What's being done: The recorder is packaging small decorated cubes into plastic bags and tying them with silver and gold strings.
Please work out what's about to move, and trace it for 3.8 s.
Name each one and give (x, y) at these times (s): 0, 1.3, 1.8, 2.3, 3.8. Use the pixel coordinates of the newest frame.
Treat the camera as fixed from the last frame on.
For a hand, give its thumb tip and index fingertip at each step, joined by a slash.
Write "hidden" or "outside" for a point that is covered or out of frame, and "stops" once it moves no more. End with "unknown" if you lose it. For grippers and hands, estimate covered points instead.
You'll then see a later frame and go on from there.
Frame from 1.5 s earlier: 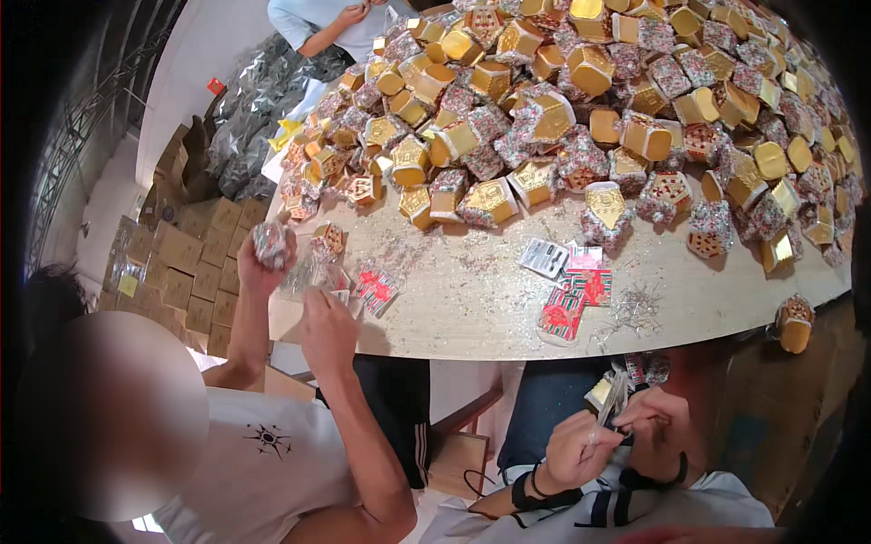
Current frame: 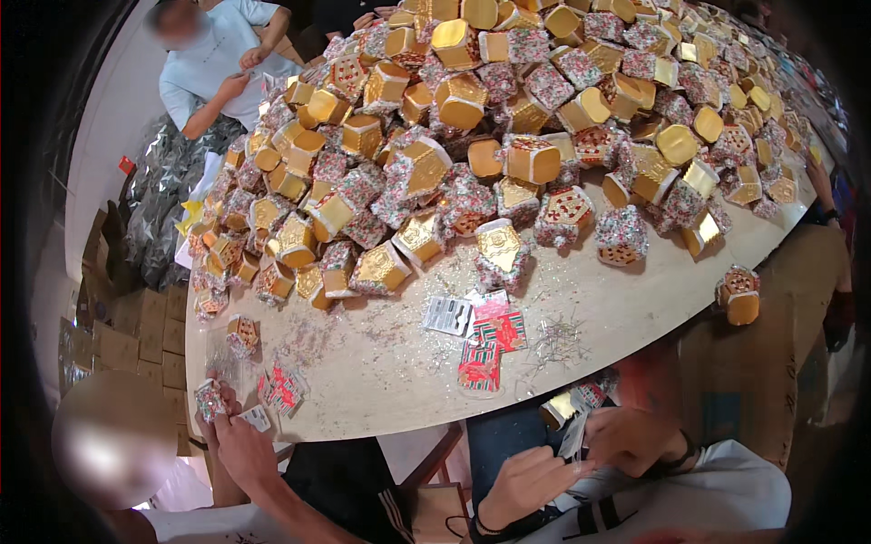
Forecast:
gold gingerbread house ornament: (621, 237) (621, 237) (621, 237) (621, 237) (552, 429)
bunch of red striped hang tags: (577, 432) (558, 405) (573, 413) (609, 363) hidden
single hang tag with string: hidden hidden (587, 393) (620, 313) hidden
left hand: (579, 474)/(590, 459) (561, 422)/(566, 422) (570, 453)/(570, 434) (629, 408)/(645, 349) (515, 428)/(551, 412)
right hand: (608, 461)/(597, 466) (578, 425)/(574, 420) (598, 379)/(602, 374) (629, 254)/(629, 248) (587, 435)/(591, 428)

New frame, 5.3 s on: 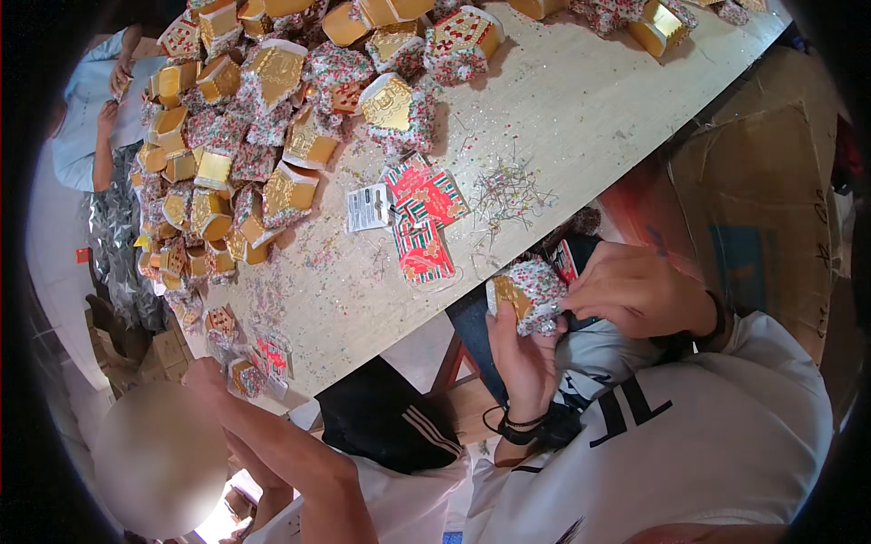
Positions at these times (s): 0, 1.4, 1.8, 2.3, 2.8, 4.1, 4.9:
gold gingerbread house ornament: (528, 295) (605, 302) hidden hidden hidden hidden hidden
bunch of red striped hang tags: hidden (501, 325) (513, 306) (526, 289) (532, 286) (529, 282) (539, 274)
single hang tag with string: hidden (544, 286) (555, 265) hidden hidden hidden hidden
left hand: (499, 304)/(513, 285) (474, 375)/(505, 382) (508, 357)/(520, 341) (530, 341)/(539, 314) (535, 327)/(546, 319) (540, 317)/(544, 297) (549, 314)/(551, 298)
right hand: (590, 315)/(577, 301) (642, 314)/(651, 299) (600, 345)/(590, 323) (557, 347)/(549, 326) (575, 228)/(561, 203) (583, 284)/(584, 287) (566, 306)/(568, 324)

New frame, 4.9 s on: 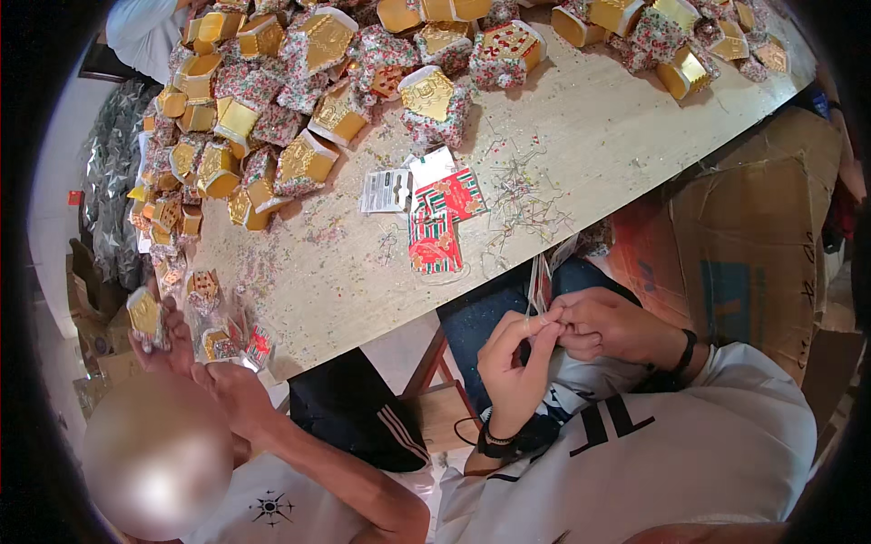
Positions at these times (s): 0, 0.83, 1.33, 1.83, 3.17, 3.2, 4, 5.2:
bunch of red striped hang tags: (540, 283) (544, 292) (556, 296) (558, 286) (562, 277) (560, 276) (557, 300) (563, 301)
left hand: (545, 323)/(549, 308) (537, 323)/(554, 329) (563, 332)/(568, 337) (557, 321)/(567, 333) (547, 314)/(569, 309) (543, 314)/(565, 300) (559, 326)/(560, 323) (580, 328)/(578, 326)
right hand: (563, 317)/(563, 335) (571, 318)/(546, 310) (582, 331)/(563, 319) (580, 327)/(568, 317) (586, 318)/(583, 309) (587, 312)/(587, 303) (587, 316)/(582, 331) (594, 331)/(586, 327)

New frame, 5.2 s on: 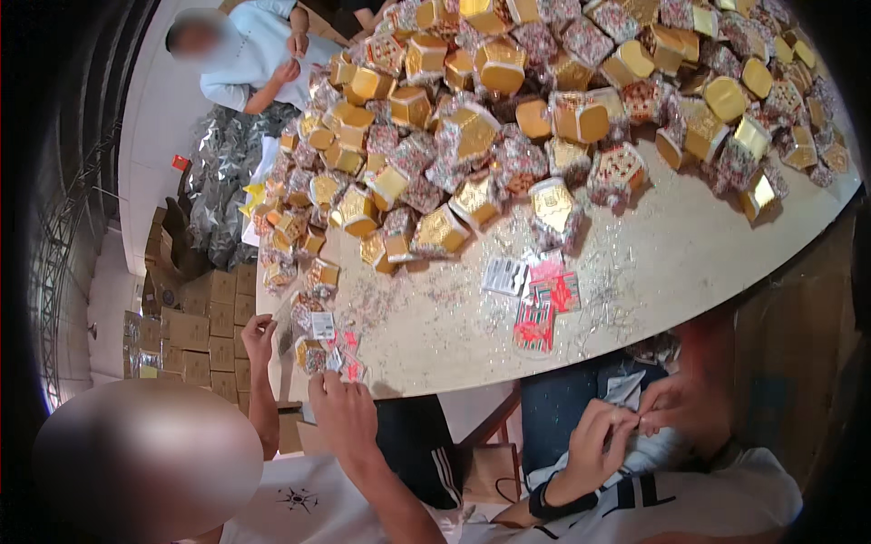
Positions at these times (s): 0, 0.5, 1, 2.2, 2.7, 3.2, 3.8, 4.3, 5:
gold gingerbread house ornament: (616, 174) (616, 174) (616, 174) (692, 300) (687, 295) (689, 314) (690, 338) (694, 330) (648, 421)
bunch of red striped hang tags: (623, 392) (639, 378) (639, 338) (650, 360) hidden hidden hidden hidden hidden
left hand: (631, 416)/(630, 413) (631, 409)/(632, 404) (603, 353)/(627, 327) (628, 391)/(639, 345) (621, 356)/(642, 337) (667, 362)/(664, 337) (675, 372)/(664, 345) (685, 368)/(680, 342) (602, 425)/(641, 396)
right hand: (642, 421)/(636, 416) (649, 401)/(653, 397) (636, 229)/(640, 222) (708, 299)/(713, 288) (706, 297)/(710, 286) (712, 327)/(720, 325) (670, 414)/(694, 385) (704, 373)/(714, 365) (711, 392)/(716, 393)

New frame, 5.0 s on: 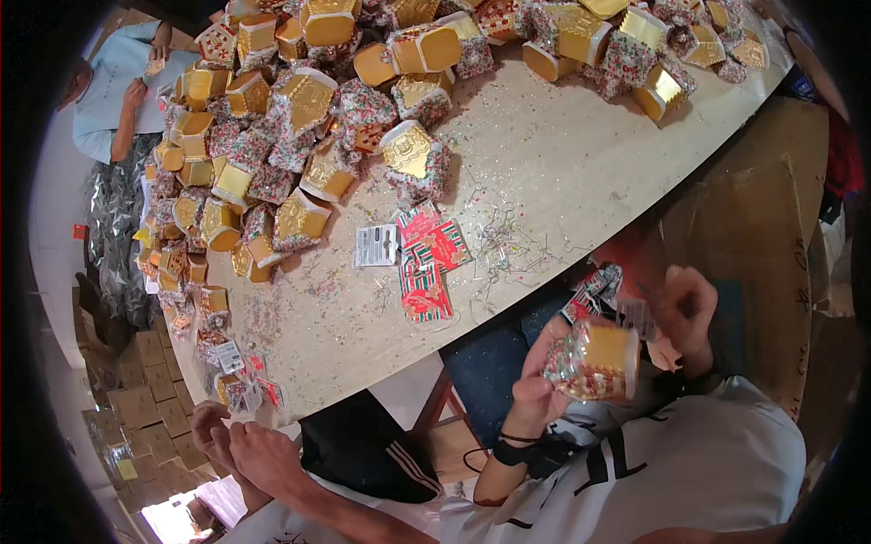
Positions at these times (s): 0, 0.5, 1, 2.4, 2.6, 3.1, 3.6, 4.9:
gold gingerbread house ornament: (593, 360) (565, 368) (574, 362) (582, 363) stops
left hand: (541, 379)/(576, 332) (570, 387)/(564, 345) (579, 385)/(572, 341) (582, 386)/(575, 344) (583, 387)/(577, 343) (587, 386)/(582, 344) (585, 385)/(577, 342) (602, 367)/(577, 342)
right hand: (657, 307)/(664, 306) (602, 371)/(604, 357) (604, 372)/(605, 357) (606, 370)/(609, 356) (605, 368)/(610, 354) (605, 369)/(611, 362) (604, 376)/(607, 358) (596, 359)/(593, 346)

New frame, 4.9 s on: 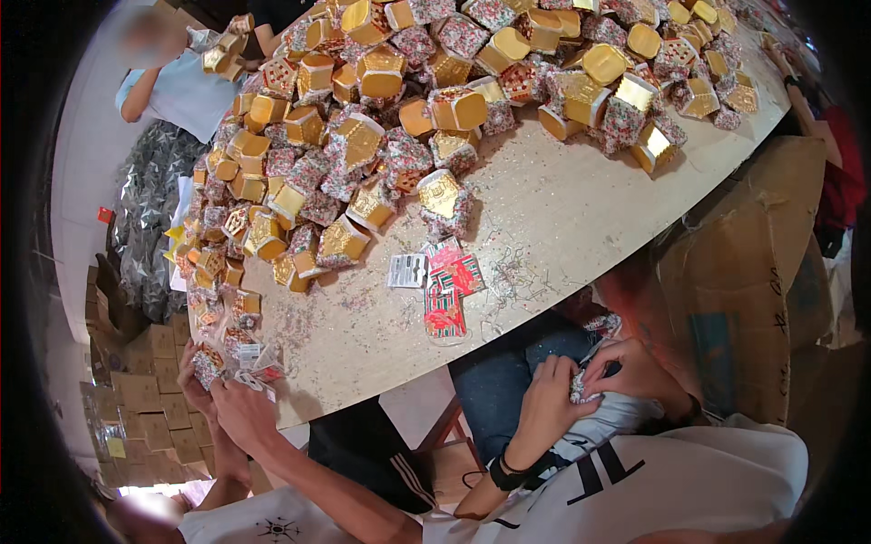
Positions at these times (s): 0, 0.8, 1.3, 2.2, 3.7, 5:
gold gingerbread house ornament: (582, 388) (595, 364) hidden hidden hidden hidden
left hand: (597, 398)/(575, 375) (610, 388)/(579, 381) (589, 393)/(568, 329) (575, 376)/(580, 365) (577, 393)/(577, 391) (584, 354)/(591, 364)
right hand: (592, 390)/(590, 378) (610, 328)/(611, 315) (606, 296)/(598, 288) (589, 355)/(589, 360) (591, 383)/(588, 383) (591, 368)/(594, 363)

